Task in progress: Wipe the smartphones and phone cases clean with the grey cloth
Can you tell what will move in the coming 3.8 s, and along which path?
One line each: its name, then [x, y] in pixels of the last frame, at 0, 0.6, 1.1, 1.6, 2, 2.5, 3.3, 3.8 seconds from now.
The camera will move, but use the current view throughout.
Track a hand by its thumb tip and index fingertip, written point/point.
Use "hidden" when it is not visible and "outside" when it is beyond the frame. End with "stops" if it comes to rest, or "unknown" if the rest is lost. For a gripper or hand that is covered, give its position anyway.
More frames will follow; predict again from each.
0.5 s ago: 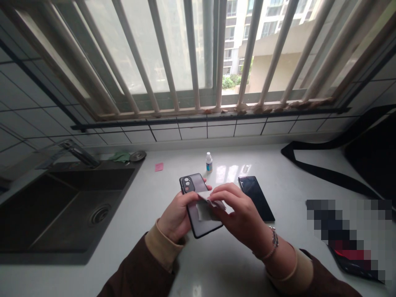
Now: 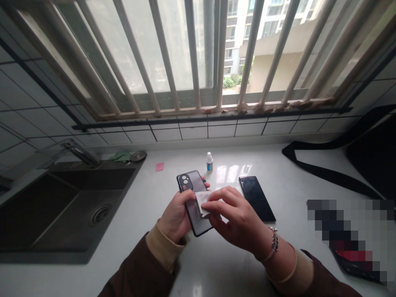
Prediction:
translucent phone case with black rim: [195, 203] [197, 203] [198, 204] [200, 204] [196, 201] [197, 203] [186, 197] hidden
grey cloth: [204, 203] [208, 207] [210, 206] [213, 203] [210, 199] [204, 199] [197, 225] [214, 212]
left hand: [199, 196]/[205, 182] [201, 198]/[202, 176] [201, 199]/[202, 176] [209, 196]/[205, 177] [203, 192]/[202, 178] [199, 185]/[204, 183] [167, 178]/[186, 179] unknown
right hand: [210, 213]/[204, 209] [211, 197]/[215, 202] [214, 195]/[210, 198] [217, 192]/[211, 194] [208, 210]/[214, 199] [210, 206]/[206, 207] [203, 236]/[198, 234] [212, 202]/[209, 202]

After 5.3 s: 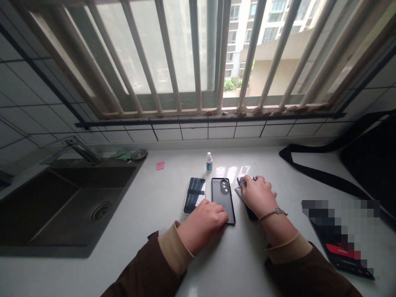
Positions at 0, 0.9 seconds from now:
left hand: [223, 224]/[224, 226] [245, 242]/[249, 230]

